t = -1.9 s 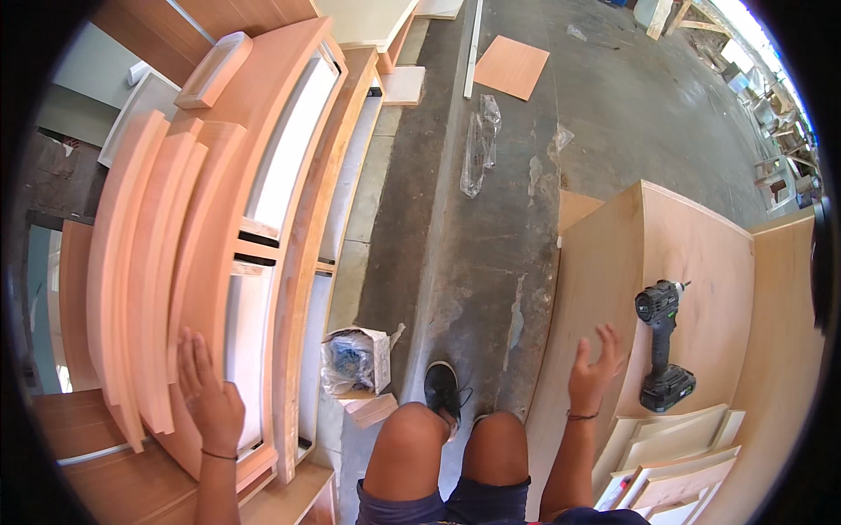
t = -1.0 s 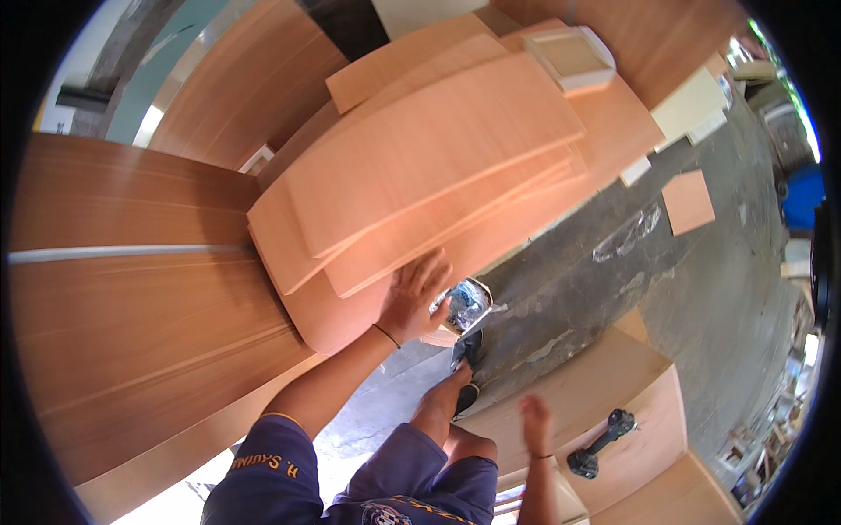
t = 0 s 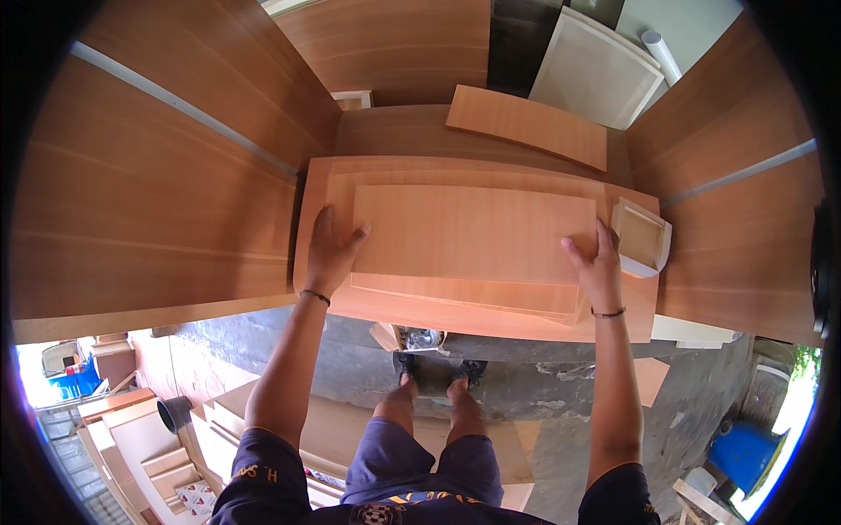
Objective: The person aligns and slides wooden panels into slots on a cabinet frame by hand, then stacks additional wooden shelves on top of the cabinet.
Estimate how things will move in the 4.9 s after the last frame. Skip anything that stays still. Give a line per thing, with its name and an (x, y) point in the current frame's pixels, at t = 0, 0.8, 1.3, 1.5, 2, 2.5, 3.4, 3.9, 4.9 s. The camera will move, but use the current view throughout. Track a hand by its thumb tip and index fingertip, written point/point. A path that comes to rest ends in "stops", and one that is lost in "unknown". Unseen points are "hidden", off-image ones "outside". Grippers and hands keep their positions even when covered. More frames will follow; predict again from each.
light wooden drawer front panel: (476, 232) (479, 231) (510, 203) (509, 186) (461, 239) (410, 319) (420, 281) (425, 270) (419, 266)
left hand: (366, 230)/(327, 209) (376, 251)/(333, 243) (498, 333)/(476, 313) (543, 300)/(515, 285) (522, 315)/(500, 301) (412, 328)/(426, 310) (420, 298)/(433, 291) (431, 287)/(434, 280) (434, 295)/(437, 279)
right hand: (565, 242)/(593, 216) (589, 240)/(619, 221) (582, 244)/(569, 179) (585, 240)/(566, 180) (556, 286)/(555, 245) (484, 337)/(463, 325) (501, 360)/(475, 333) (431, 316)/(396, 312) (404, 308)/(379, 280)

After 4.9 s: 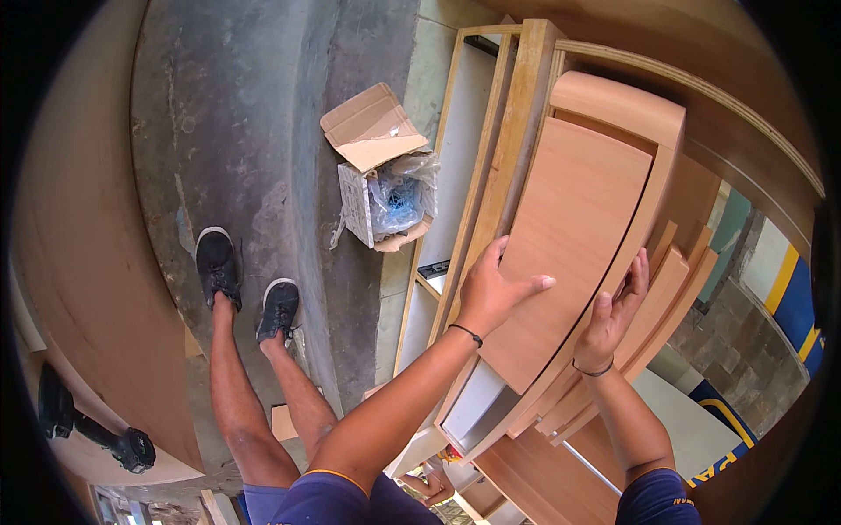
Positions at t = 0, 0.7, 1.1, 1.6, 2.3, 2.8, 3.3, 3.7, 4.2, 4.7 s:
light wooden drawer front panel: (568, 249) (565, 246) (563, 248) (559, 247) (562, 244) (561, 245) (557, 245) (556, 244) (556, 245) (549, 235)
left hand: (548, 283)/(504, 240) (545, 279)/(503, 241) (544, 279)/(503, 248) (540, 279)/(501, 248) (540, 278)/(504, 242) (541, 277)/(503, 238) (544, 279)/(497, 246) (543, 277)/(496, 244) (544, 278)/(498, 250) (532, 265)/(495, 240)

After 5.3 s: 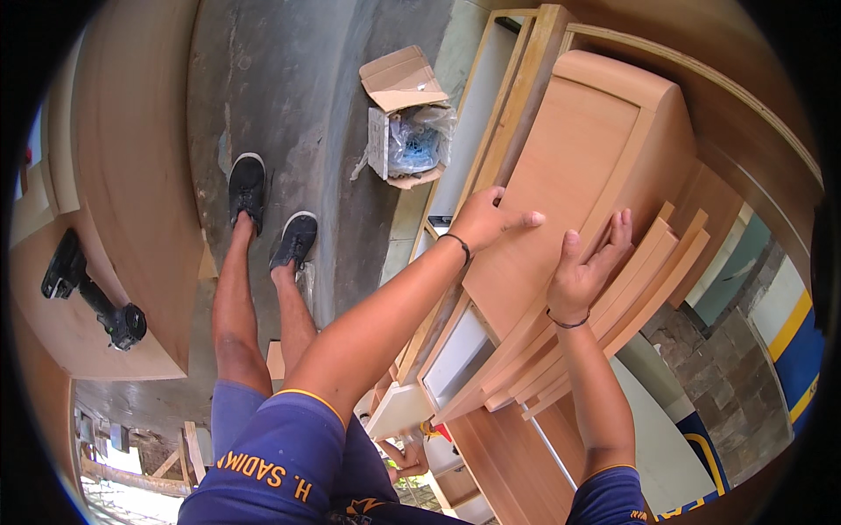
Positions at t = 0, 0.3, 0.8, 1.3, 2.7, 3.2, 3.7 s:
light wooden drawer front panel: (555, 197) (557, 194) (555, 186) (553, 184) (548, 190) (541, 187) (460, 189)
left hand: (540, 221)/(512, 201) (544, 217)/(510, 192) (546, 203)/(510, 177) (547, 197)/(515, 178) (541, 202)/(503, 178) (536, 204)/(492, 172) (433, 165)/(448, 169)
right hand: (572, 232)/(618, 212) (577, 224)/(620, 209) (587, 212)/(627, 197) (589, 206)/(625, 194) (580, 212)/(617, 197) stops

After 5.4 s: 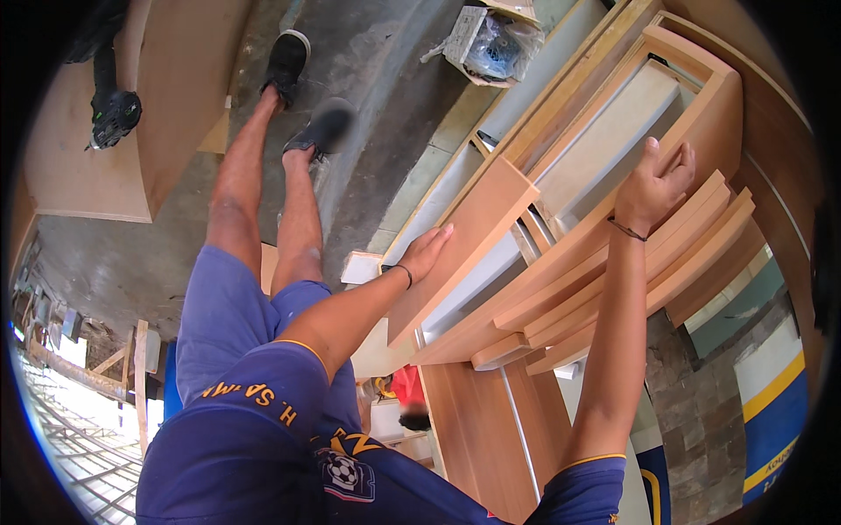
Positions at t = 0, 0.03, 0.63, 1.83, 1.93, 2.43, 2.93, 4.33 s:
light wooden drawer front panel: (463, 249) (461, 251) (481, 267) (471, 275) (468, 275) (461, 276) (453, 277) (448, 277)
left hand: (450, 226)/(448, 239) (449, 229)/(447, 243) (464, 256)/(449, 239) (464, 276)/(457, 257) (462, 277)/(458, 260) (454, 272)/(451, 252) (452, 271)/(451, 252) (447, 272)/(447, 251)
right hand: (652, 140)/(683, 144) (653, 140)/(683, 144) (654, 138)/(685, 144) (665, 149)/(684, 152) (674, 177)/(688, 172) (407, 369)/(389, 350) (421, 362)/(408, 333) (417, 365)/(407, 338)

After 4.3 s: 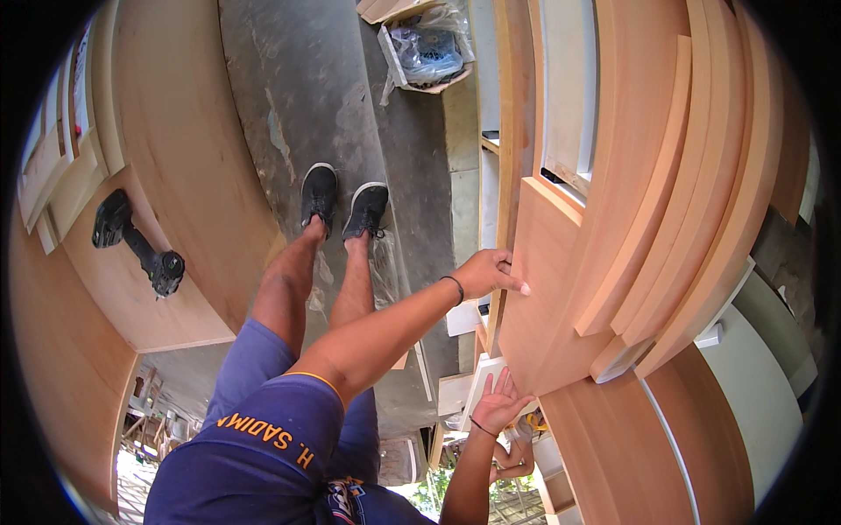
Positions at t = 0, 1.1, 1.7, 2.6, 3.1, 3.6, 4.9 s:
light wooden drawer front panel: (536, 294) (545, 291) (541, 275) (531, 290) (531, 289) (528, 273) (547, 266)
left hand: (523, 291)/(521, 268) (533, 288)/(530, 266) (536, 268)/(523, 248) (532, 227)/(527, 216) (528, 225)/(519, 200) (522, 231)/(513, 229) (538, 269)/(530, 248)
right hand: (536, 398)/(522, 372) (538, 405)/(543, 382) (538, 393)/(548, 370) (512, 353)/(525, 353) (510, 350)/(522, 356) (510, 350)/(514, 349) (521, 362)/(525, 352)

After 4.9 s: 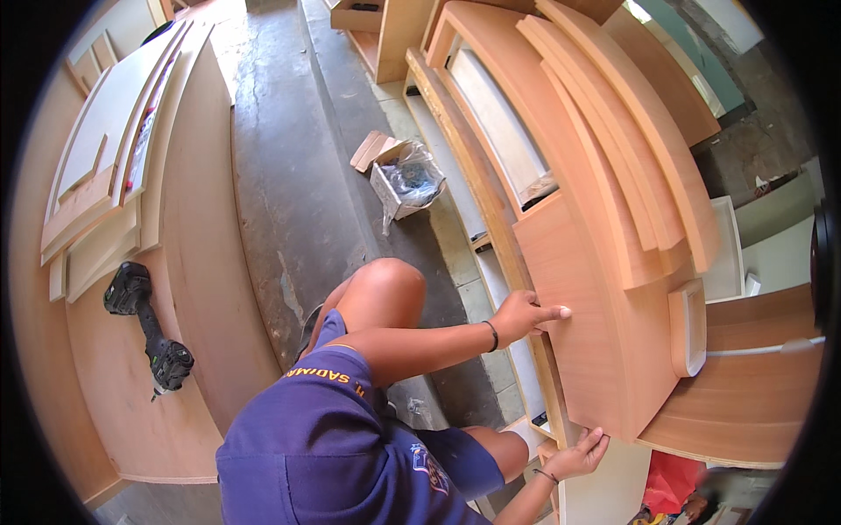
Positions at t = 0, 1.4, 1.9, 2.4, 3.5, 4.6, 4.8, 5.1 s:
light wooden drawer front panel: (576, 315) (588, 346) (589, 344) (587, 336) (503, 128) (485, 119) (500, 126) (501, 124)
left hand: (568, 311)/(553, 310) (574, 327)/(565, 321) (574, 329)/(567, 320) (573, 324)/(563, 315) (490, 126)/(488, 131) (472, 112)/(469, 116) (490, 116)/(478, 127) (491, 117)/(483, 126)
right hand: (603, 428)/(602, 423) (606, 448)/(607, 449) (605, 446)/(607, 443) (598, 438)/(603, 438) (547, 237)/(565, 236) (522, 220)/(541, 215) (539, 234)/(557, 233) (552, 233)/(562, 232)

